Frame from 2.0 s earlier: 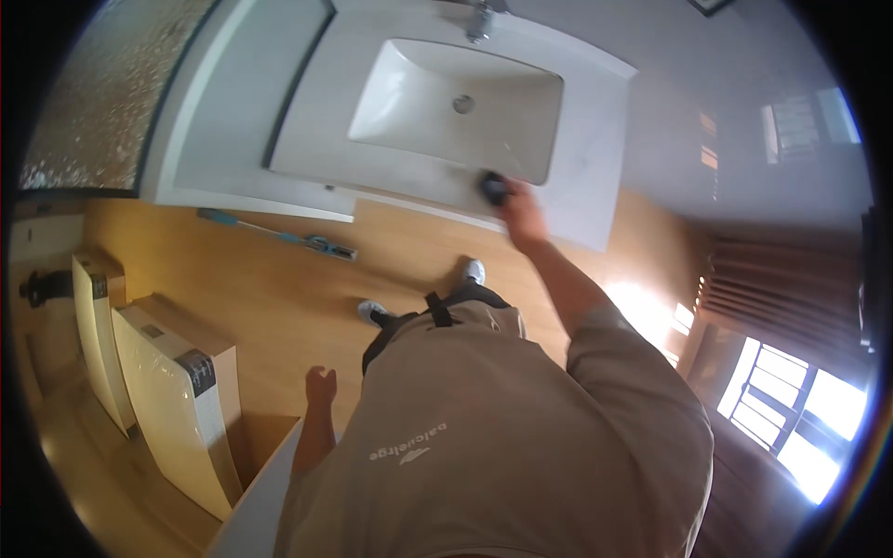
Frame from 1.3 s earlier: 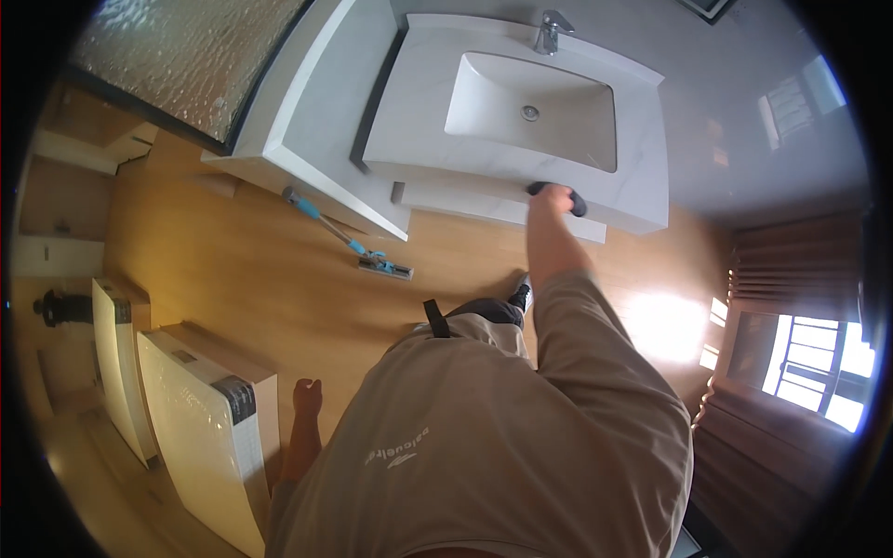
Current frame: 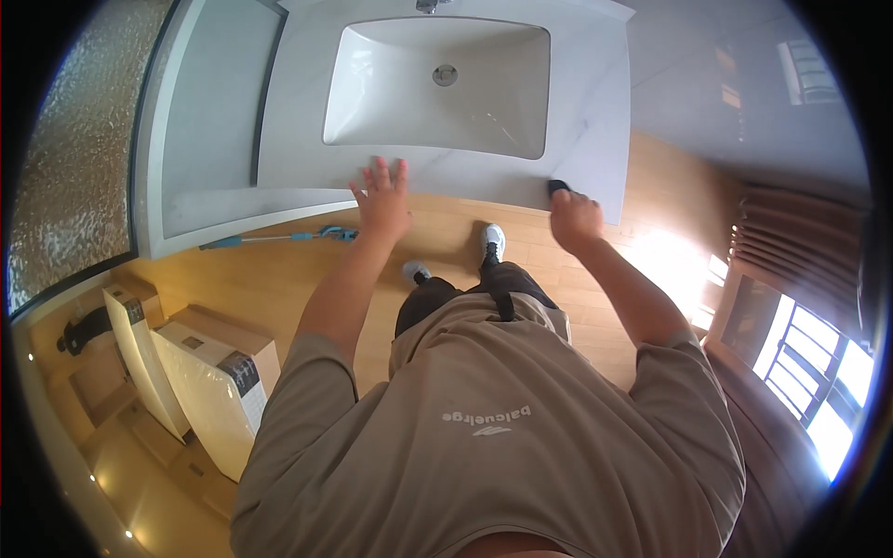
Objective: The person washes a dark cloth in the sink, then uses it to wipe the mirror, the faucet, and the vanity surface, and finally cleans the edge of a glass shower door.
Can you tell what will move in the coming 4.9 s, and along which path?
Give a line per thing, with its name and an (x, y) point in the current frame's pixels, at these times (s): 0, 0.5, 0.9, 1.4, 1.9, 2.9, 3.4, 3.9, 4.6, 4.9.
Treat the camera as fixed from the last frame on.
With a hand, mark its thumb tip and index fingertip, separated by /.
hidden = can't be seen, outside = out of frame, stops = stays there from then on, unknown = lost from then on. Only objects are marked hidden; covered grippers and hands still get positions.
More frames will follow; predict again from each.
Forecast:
dark gray cleaning cloth: (560, 190) (511, 182) (451, 179) (479, 188) (516, 197) (608, 208) (622, 134) (455, 201) (295, 381) (258, 345)
left hand: (406, 214)/(399, 161) (401, 191)/(409, 164) (408, 192)/(418, 168) (406, 187)/(417, 167) (415, 185)/(412, 165) (393, 192)/(399, 167) (416, 196)/(417, 180) (420, 364)/(417, 361) (278, 396)/(271, 370) (249, 361)/(247, 342)
right hand: (552, 207)/(554, 203) (505, 195)/(512, 196) (456, 198)/(465, 194) (478, 206)/(489, 204) (501, 201)/(509, 209) (597, 213)/(598, 221) (618, 140)/(628, 137) (434, 195)/(441, 184) (270, 363)/(259, 356) (254, 316)/(240, 305)

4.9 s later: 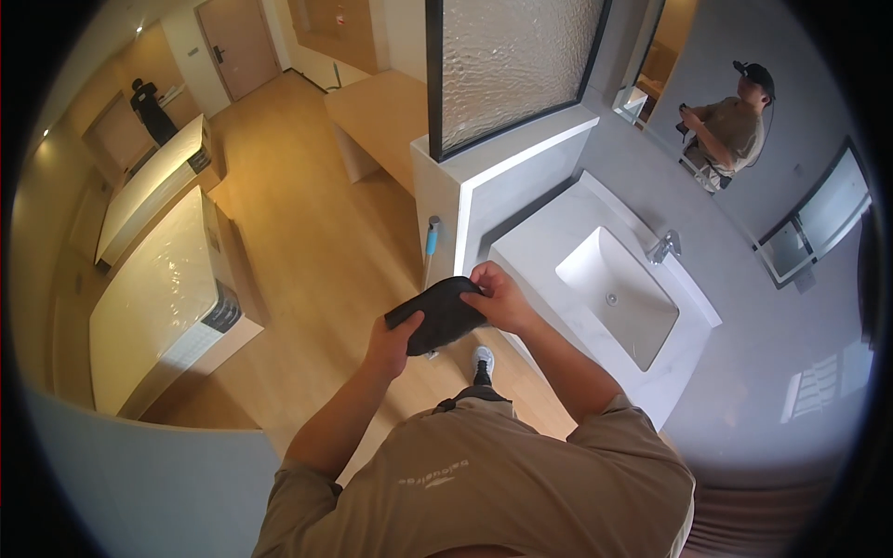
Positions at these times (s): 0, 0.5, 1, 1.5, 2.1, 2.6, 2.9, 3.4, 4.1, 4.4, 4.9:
dark gray cleaning cloth: (438, 314) (481, 155) (511, 146) (499, 163) (589, 130) (528, 149) (496, 155) (573, 127) (575, 126) (555, 133) outside
left hand: (420, 313)/(424, 303) (470, 159)/(470, 141) (434, 125)/(418, 99) (446, 125)/(439, 104) (421, 136)/(409, 118) (409, 132)/(400, 118) (412, 133)/(403, 115) (429, 134)/(420, 112) (425, 130)/(416, 115) (423, 134)/(414, 116) (440, 129)/(429, 119)
right hand: (466, 296)/(472, 280) (489, 169)/(493, 150) (495, 171)/(491, 153) (463, 183)/(477, 165) (566, 134)/(573, 124) (497, 168)/(504, 151) (486, 183)/(483, 160) (547, 136)/(561, 125) (554, 135)/(563, 120) (542, 143)/(542, 133) outside

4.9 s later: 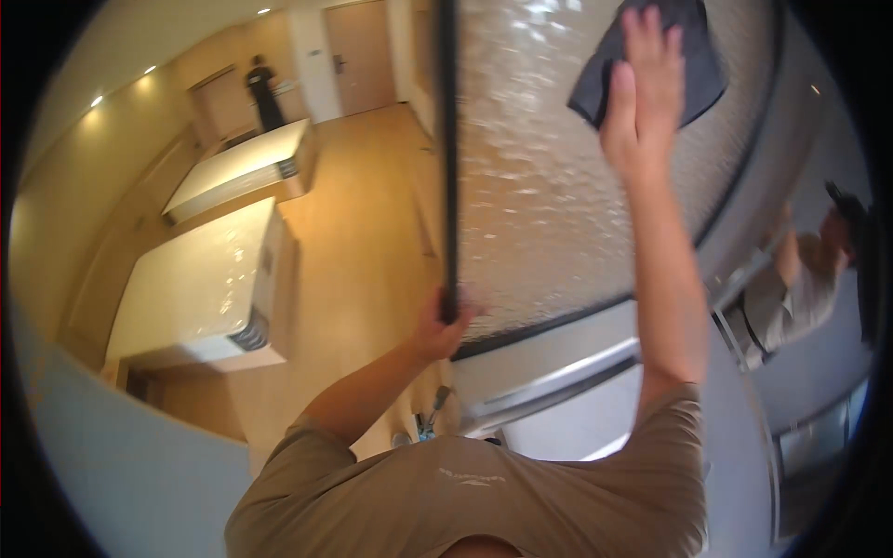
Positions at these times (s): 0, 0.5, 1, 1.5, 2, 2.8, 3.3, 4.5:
dark gray cleaning cloth: (649, 64) (514, 305) (609, 35) (533, 258) (529, 282) (570, 283) (672, 241) (600, 210)
left hand: (469, 312)/(460, 294) (439, 328)/(457, 282) (420, 299)/(464, 278) (395, 320)/(437, 282) (404, 294)/(431, 277) (407, 308)/(435, 286) (408, 312)/(440, 290) (385, 327)/(432, 290)
right hand: (646, 87)/(643, 44) (475, 328)/(478, 291) (451, 12)/outside (497, 276)/(508, 232) (488, 287)/(530, 255) (537, 276)/(579, 264) (669, 212)/(687, 215) (580, 194)/(618, 184)

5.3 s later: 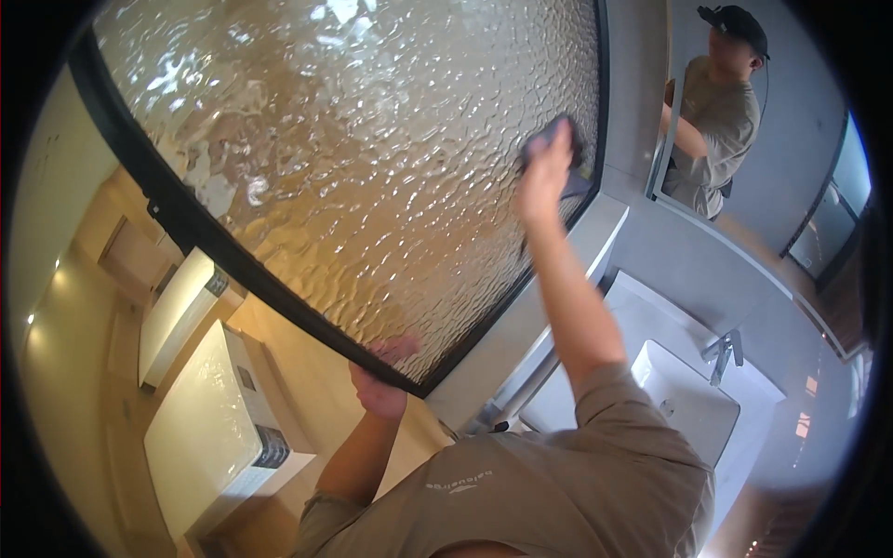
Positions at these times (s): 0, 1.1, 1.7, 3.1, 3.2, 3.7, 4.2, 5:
dark gray cleaning cloth: (554, 160) (444, 321) (464, 281) (423, 315) (378, 257) (353, 323) (238, 151) (275, 159)
left hand: (353, 401)/(375, 342) (358, 391)/(369, 342) (371, 378)/(373, 333) (351, 353)/(377, 302) (356, 337)/(383, 299) (385, 368)/(400, 344) (416, 358)/(431, 327) (452, 395)/(456, 339)
right hand: (530, 152)/(558, 132) (411, 331)/(455, 280) (425, 314)/(453, 252) (400, 358)/(381, 309) (359, 318)/(336, 250) (348, 364)/(318, 340) (270, 224)/(243, 198) (273, 179)/(241, 88)

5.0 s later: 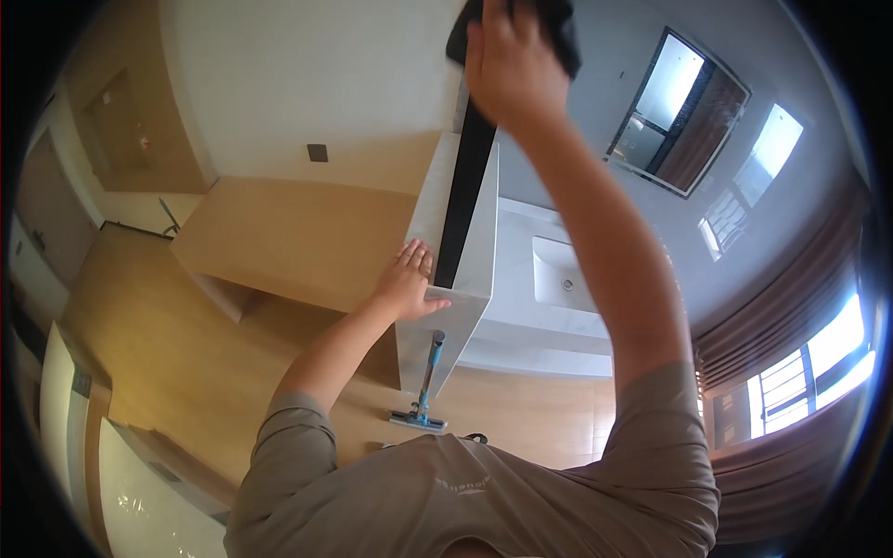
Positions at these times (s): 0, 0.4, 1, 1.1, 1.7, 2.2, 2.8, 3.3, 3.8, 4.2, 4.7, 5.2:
dark gray cleaning cloth: (513, 31) (474, 234) (512, 154) (488, 225) (514, 176) (500, 200) (502, 215) (437, 257) (456, 226) (447, 241) (439, 271) (456, 176)
left hand: (446, 298)/(428, 250) (453, 299)/(432, 248) (455, 293)/(439, 255) (459, 295)/(444, 255) (457, 304)/(442, 256) (448, 317)/(441, 253) (426, 307)/(450, 256) (389, 274)/(417, 242) (376, 240)/(404, 208) (416, 266)/(437, 247) (435, 306)/(452, 276) (470, 184)/(473, 186)
right hand: (475, 40)/outside (446, 237)/(459, 201) (469, 156)/(504, 120) (460, 222)/(490, 198) (466, 193)/(497, 162) (460, 221)/(476, 189) (449, 225)/(487, 188) (431, 253)/(429, 239) (438, 229)/(452, 221) (451, 257)/(456, 251) (417, 390)/(411, 379) (416, 408)/(411, 397)

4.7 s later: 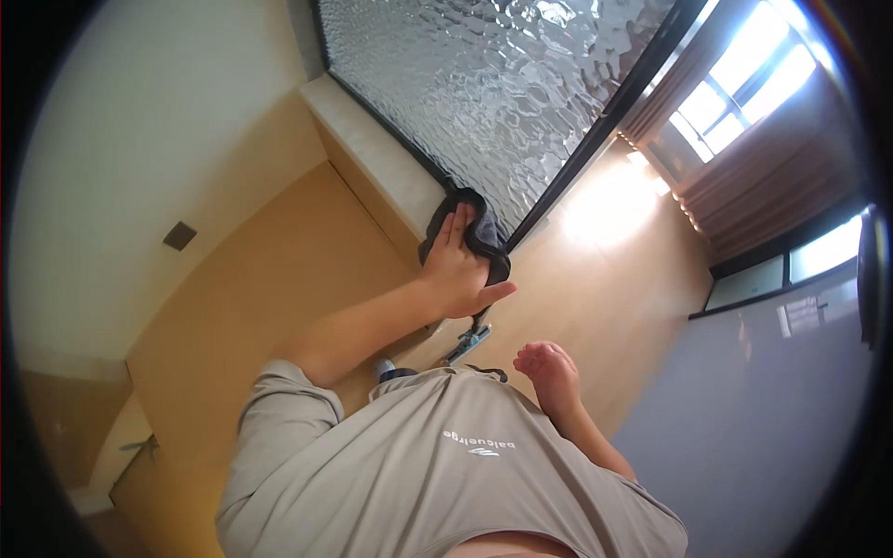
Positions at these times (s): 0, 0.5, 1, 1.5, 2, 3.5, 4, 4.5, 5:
dark gray cleaning cloth: (466, 239) (349, 125) (451, 228) (330, 99) (417, 183) (423, 202) (321, 103) (437, 212) (481, 154)
left hand: (507, 275)/(477, 231) (376, 121)/(372, 121) (465, 259)/(465, 221) (349, 101)/(346, 93) (438, 211)/(418, 188) (440, 233)/(433, 192) (340, 111)/(333, 94) (445, 254)/(449, 222) (487, 160)/(509, 122)
right hand: (548, 349)/(532, 346) (550, 359)/(535, 355) (493, 330)/(475, 330) (487, 349)/(471, 350) (501, 351)/(485, 352) (493, 333)/(479, 335) (426, 267)/(421, 221) (445, 276)/(441, 263) (497, 269)/(524, 263)

